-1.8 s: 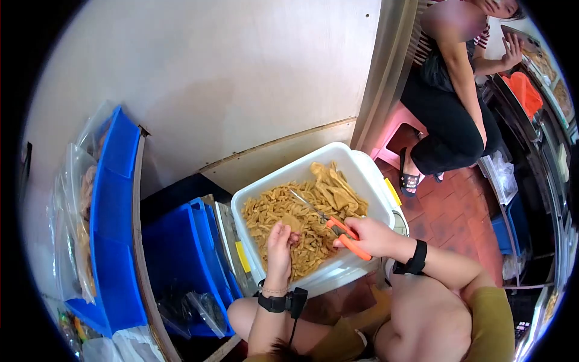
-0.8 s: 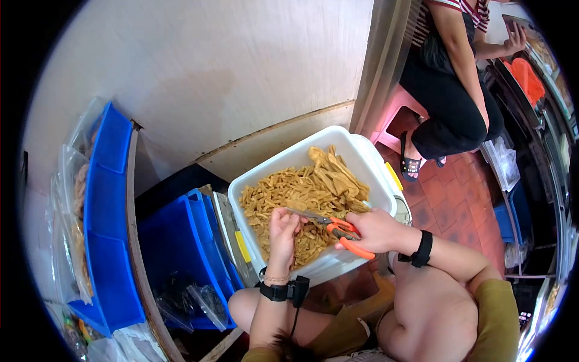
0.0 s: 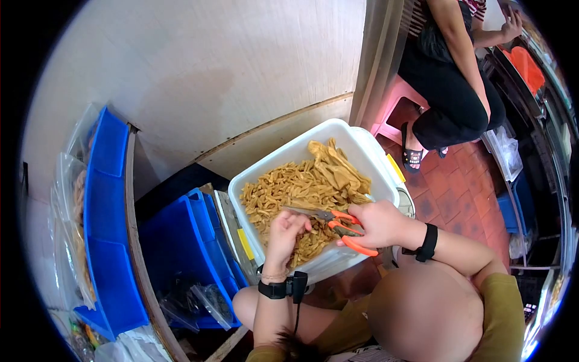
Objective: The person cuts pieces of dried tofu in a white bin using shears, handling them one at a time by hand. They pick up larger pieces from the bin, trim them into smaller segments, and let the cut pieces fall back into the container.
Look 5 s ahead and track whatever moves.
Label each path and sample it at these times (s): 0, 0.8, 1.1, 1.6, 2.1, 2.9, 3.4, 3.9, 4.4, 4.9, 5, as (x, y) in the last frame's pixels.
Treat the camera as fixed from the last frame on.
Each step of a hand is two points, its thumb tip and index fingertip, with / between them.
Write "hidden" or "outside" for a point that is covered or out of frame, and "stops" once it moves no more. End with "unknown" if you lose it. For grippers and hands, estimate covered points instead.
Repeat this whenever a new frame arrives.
flat dried tofu piece: (298, 213) (304, 212) (304, 212) (298, 206) (272, 203) (294, 210) (284, 206) (281, 201) (294, 207) stops
left hand: (300, 212)/(301, 207) (310, 214)/(314, 217) (309, 214)/(311, 219) (300, 208)/(306, 208) (268, 205)/(268, 200) (292, 207)/(296, 202) (284, 205)/(289, 203) (277, 205)/(276, 207) (290, 207)/(288, 207) (291, 209)/(288, 209) (298, 212)/(294, 212)
right hand: (341, 243)/(361, 221) (339, 246)/(361, 227) (338, 244)/(362, 229) (338, 244)/(357, 223) (341, 253)/(354, 223) (337, 243)/(353, 229) (339, 231)/(359, 222) (341, 242)/(359, 218) (339, 241)/(358, 226) stops

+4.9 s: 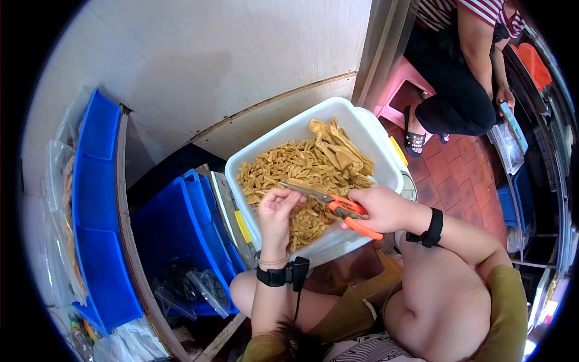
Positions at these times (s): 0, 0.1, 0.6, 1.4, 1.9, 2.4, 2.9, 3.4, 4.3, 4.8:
orange-handled shears: (334, 202) (334, 202) (333, 199) (334, 204) (335, 187) (379, 162) (378, 163) (384, 165) stops
left hand: (292, 190)/(289, 190) (299, 193)/(295, 193) (296, 189)/(296, 189) (298, 193)/(298, 191) (285, 186)/(286, 181) (266, 189)/(261, 176) (279, 197)/(276, 186) (259, 209)/(256, 200) (272, 210)/(268, 202) (292, 186)/(290, 183)
right hand: (344, 226)/(362, 209) (344, 226)/(363, 208) (343, 224)/(364, 209) (341, 224)/(360, 215) (341, 210)/(362, 206) (389, 175)/(404, 167) (390, 179)/(401, 167) (395, 180)/(406, 169) stops

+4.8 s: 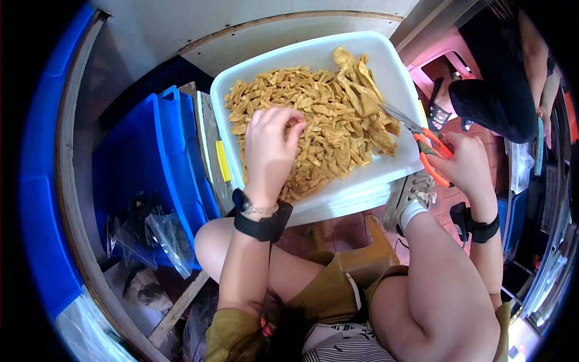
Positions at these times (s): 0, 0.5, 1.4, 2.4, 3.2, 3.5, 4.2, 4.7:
orange-handled shears: (422, 134) (423, 132) (405, 164) (447, 113) (404, 99) (435, 96) (374, 165) (369, 148)
small dried tofu piece: (297, 125) (298, 138) (307, 138) hidden hidden hidden hidden hidden
long dried tofu slab: hidden hidden hidden hidden (366, 90) (390, 64) (281, 135) (276, 155)
left hand: (299, 121)/(297, 116) (294, 146)/(287, 128) (290, 137)/(285, 141) (277, 139)/(275, 123) (287, 133)/(283, 123) (287, 131)/(285, 122) (280, 116)/(287, 110) (287, 120)/(281, 115)
right hand: (432, 156)/(445, 150) (433, 157)/(447, 149) (417, 196)/(434, 159) (442, 144)/(454, 138) (411, 118)/(430, 111) (448, 115)/(448, 121) (405, 196)/(421, 177) (380, 195)/(411, 168)

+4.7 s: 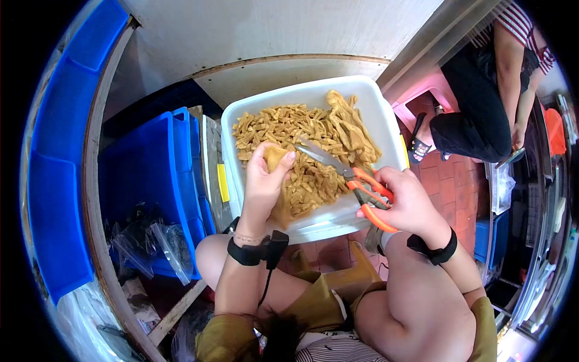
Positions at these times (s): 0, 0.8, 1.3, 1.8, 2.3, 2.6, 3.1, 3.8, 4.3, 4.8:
orange-handled shears: (353, 176) (349, 185) (345, 190) (351, 187) stops
long dried tofu slab: (280, 179) (293, 177) (297, 191) (303, 186) (301, 180) (307, 183) (300, 183) (307, 179) (307, 176) (302, 176)
left hand: (290, 152)/(285, 148) (298, 159)/(278, 149) (304, 177)/(289, 154) (303, 163)/(309, 156) (304, 159)/(307, 148) (316, 171)/(320, 163) (307, 161)/(312, 150) (318, 170)/(320, 157) (320, 167)/(319, 149) (312, 163)/(312, 152)
right hand: (361, 213)/(386, 192) (355, 222)/(379, 201) (351, 226)/(370, 198) (360, 218)/(383, 200) (358, 217)/(386, 200) (352, 222)/(380, 201) (351, 220)/(382, 206) (351, 218)/(379, 204) (353, 215)/(380, 203) (354, 212)/(380, 202)

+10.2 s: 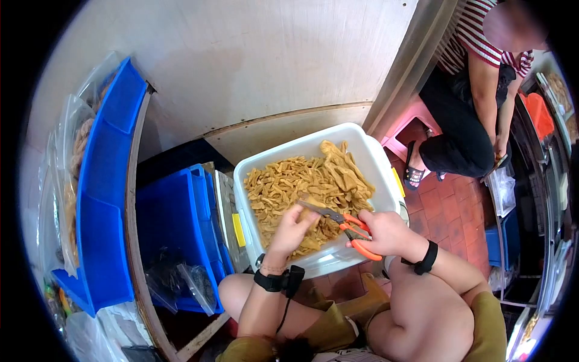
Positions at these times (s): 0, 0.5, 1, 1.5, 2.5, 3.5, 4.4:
left hand: (312, 207)/(315, 200) (312, 204)/(315, 198) (302, 201)/(303, 192) (305, 201)/(305, 191) (305, 202)/(308, 192) (305, 201)/(307, 192) (317, 213)/(320, 207)

